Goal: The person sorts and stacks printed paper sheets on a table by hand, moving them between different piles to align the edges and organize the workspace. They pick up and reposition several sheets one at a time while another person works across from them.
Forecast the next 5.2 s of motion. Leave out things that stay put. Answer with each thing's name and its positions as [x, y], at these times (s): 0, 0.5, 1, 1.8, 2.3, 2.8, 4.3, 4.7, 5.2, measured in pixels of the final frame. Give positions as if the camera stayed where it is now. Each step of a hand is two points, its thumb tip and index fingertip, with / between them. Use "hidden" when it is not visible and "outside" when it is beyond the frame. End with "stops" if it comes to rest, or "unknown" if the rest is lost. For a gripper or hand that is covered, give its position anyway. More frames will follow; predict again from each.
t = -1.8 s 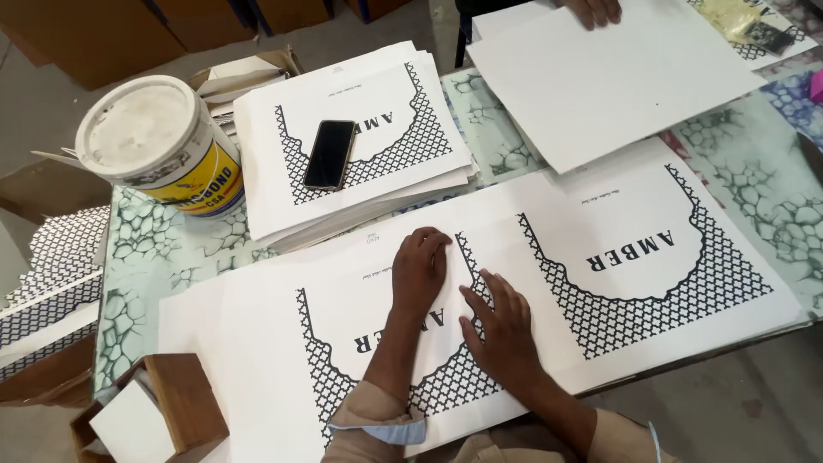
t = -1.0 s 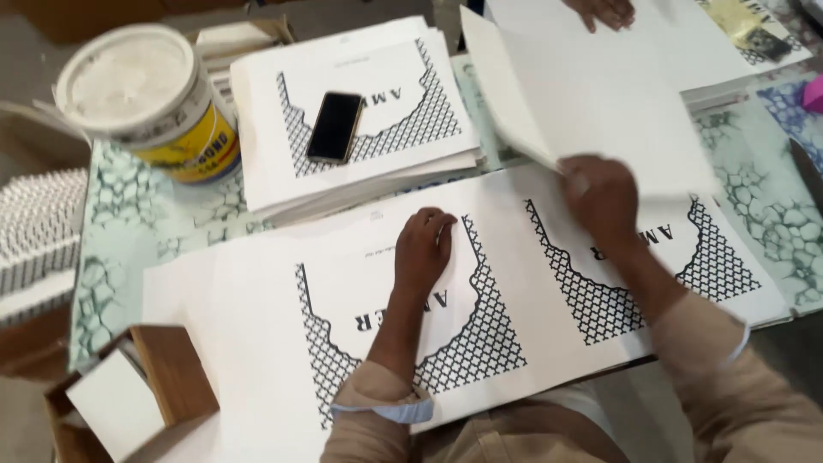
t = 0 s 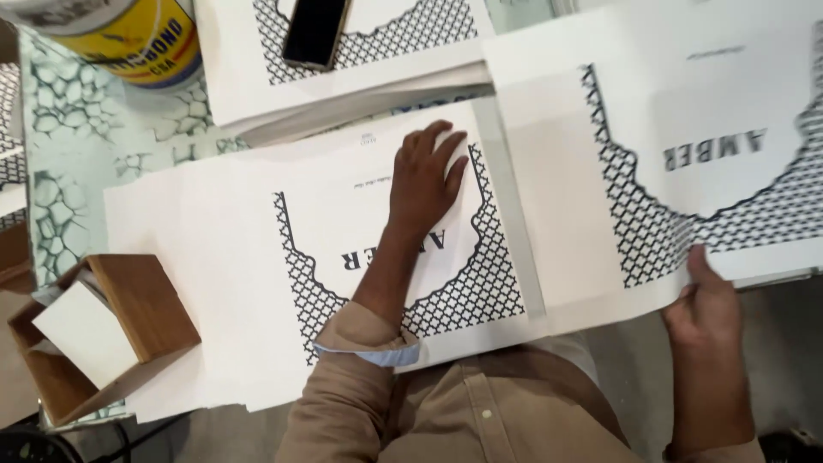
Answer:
white paper sheet with AMBER print: [675, 157] [661, 187] [654, 186] [649, 186] [647, 188] [648, 190] [648, 177] stops
left hand: [462, 160]/[462, 135] [453, 158]/[467, 128] [486, 157]/[480, 121] [490, 164]/[480, 126] [498, 171]/[478, 127] [494, 169]/[476, 130] [495, 178]/[479, 130] [495, 179]/[479, 132] [458, 159]/[455, 111]
right hand: [699, 248]/[688, 232] [688, 273]/[689, 258] [683, 269]/[685, 251] [654, 312]/[642, 311] [638, 314]/[627, 323] [636, 313]/[627, 326] [541, 338]/[538, 322] stops

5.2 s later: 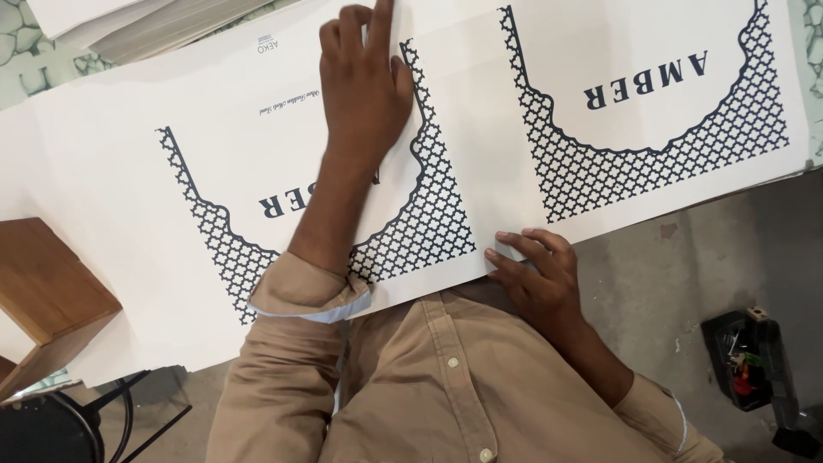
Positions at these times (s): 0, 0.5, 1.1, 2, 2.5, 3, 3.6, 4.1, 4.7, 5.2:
white paper sheet with AMBER print: [621, 85] [621, 84] [619, 92] [626, 105] [629, 111] [631, 107] [617, 90] [625, 88] stops
white paper sheet with AMBER print: [103, 12] [103, 12] hidden hidden hidden hidden hidden outside outside [313, 210]
left hand: [396, 64]/outside [398, 67]/outside [432, 47]/[402, 15] [477, 272]/[454, 206] [476, 270]/[472, 215] [477, 270]/[472, 215] [417, 161]/[401, 112] outside outside [404, 334]/[396, 301]
right hand: [494, 269]/[490, 252] [494, 269]/[489, 252] [495, 272]/[492, 252] [492, 270]/[490, 247] [488, 268]/[484, 248] [486, 266]/[482, 247] [481, 280]/[483, 251] [491, 226]/[505, 240] [490, 220]/[499, 229] [535, 198]/[517, 171]

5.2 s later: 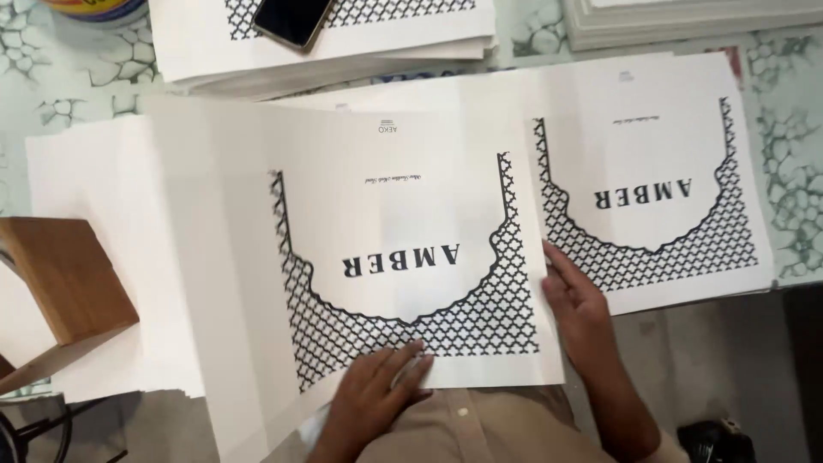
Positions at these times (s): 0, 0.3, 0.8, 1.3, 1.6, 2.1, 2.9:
white paper sheet with AMBER print: [366, 257] [352, 250] [352, 245] [360, 241] stops
left hand: [423, 385]/[423, 351] [403, 377]/[398, 346] [397, 369]/[397, 340] [315, 250]/[355, 204] [376, 105]/[445, 96] [428, 147]/[479, 125] [458, 174]/[468, 152]
right hand: [556, 271]/[538, 245] [488, 269]/[507, 225] [487, 263]/[507, 221] [457, 268]/[479, 225] [471, 262]/[492, 217] [467, 259]/[487, 216] [461, 263]/[475, 222]

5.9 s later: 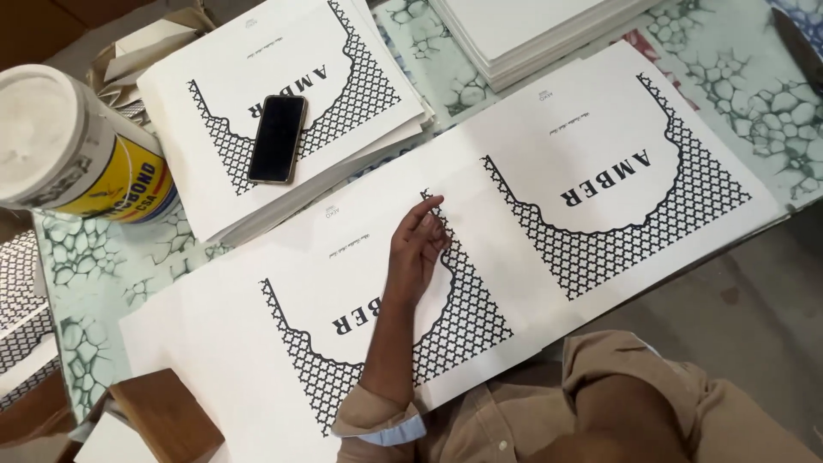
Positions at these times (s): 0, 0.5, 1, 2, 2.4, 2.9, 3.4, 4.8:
white paper sheet with AMBER print: [534, 19] [534, 19] [534, 19] [534, 19] [644, 75] [568, 210] [582, 225] [556, 226]
left hand: [430, 219]/[442, 201] [432, 223]/[442, 204] [428, 223]/[438, 203] [423, 222]/[432, 200] [432, 234]/[433, 216] [444, 246]/[430, 217] [431, 229]/[421, 202] [450, 231]/[428, 201]

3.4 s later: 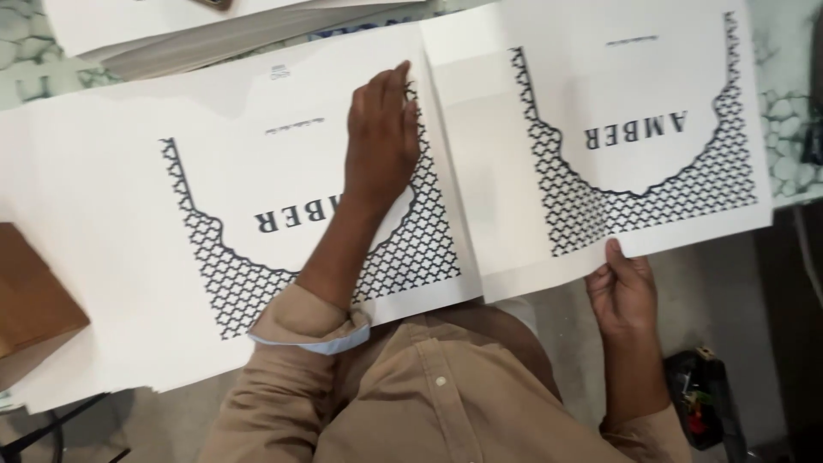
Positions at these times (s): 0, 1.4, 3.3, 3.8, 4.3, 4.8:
white paper sheet with AMBER print: [604, 139] [593, 130] [610, 190] [610, 190] [601, 175] [607, 130]
left hand: [410, 107]/[405, 66] [431, 115]/[415, 67] unknown
right hand: [613, 245]/[616, 232] [574, 264]/[556, 271] [481, 292]/[484, 272] [483, 290]/[485, 274] [481, 293]/[482, 273] [485, 298]/[484, 275]

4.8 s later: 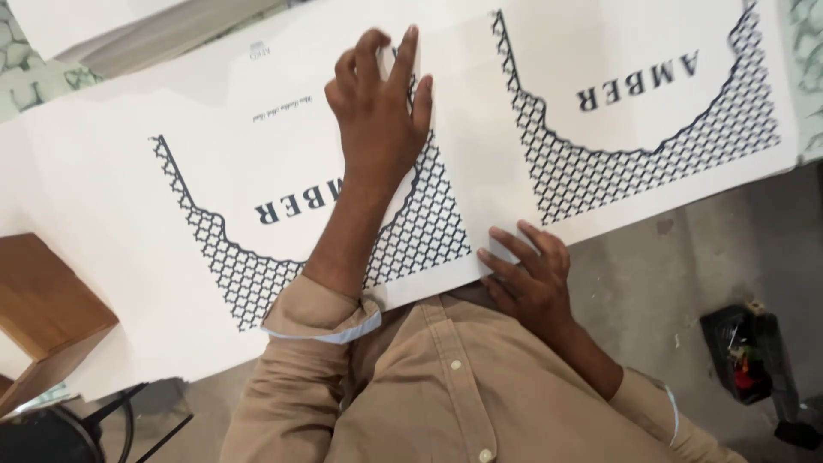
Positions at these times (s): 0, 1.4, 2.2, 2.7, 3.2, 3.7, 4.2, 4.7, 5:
white paper sheet with AMBER print: [615, 87] [632, 65] stops
white paper sheet with AMBER print: [116, 15] outside outside [259, 221] [279, 203] [297, 192] [273, 233] [272, 229] [265, 210]
left hand: [425, 82]/[410, 30] outside [306, 237]/[308, 212] [391, 303]/[394, 269] [397, 299]/[398, 269] [394, 292]/[394, 264] [448, 111]/[447, 81] [428, 86]/[433, 65] [430, 86]/[436, 69]
right hand: [486, 276]/[483, 252] [498, 250]/[504, 221] [503, 249]/[503, 209] [465, 203]/[478, 146] [462, 196]/[477, 142] [457, 194]/[474, 142] [449, 195]/[464, 138] [468, 170]/[467, 142] [486, 160]/[471, 141]

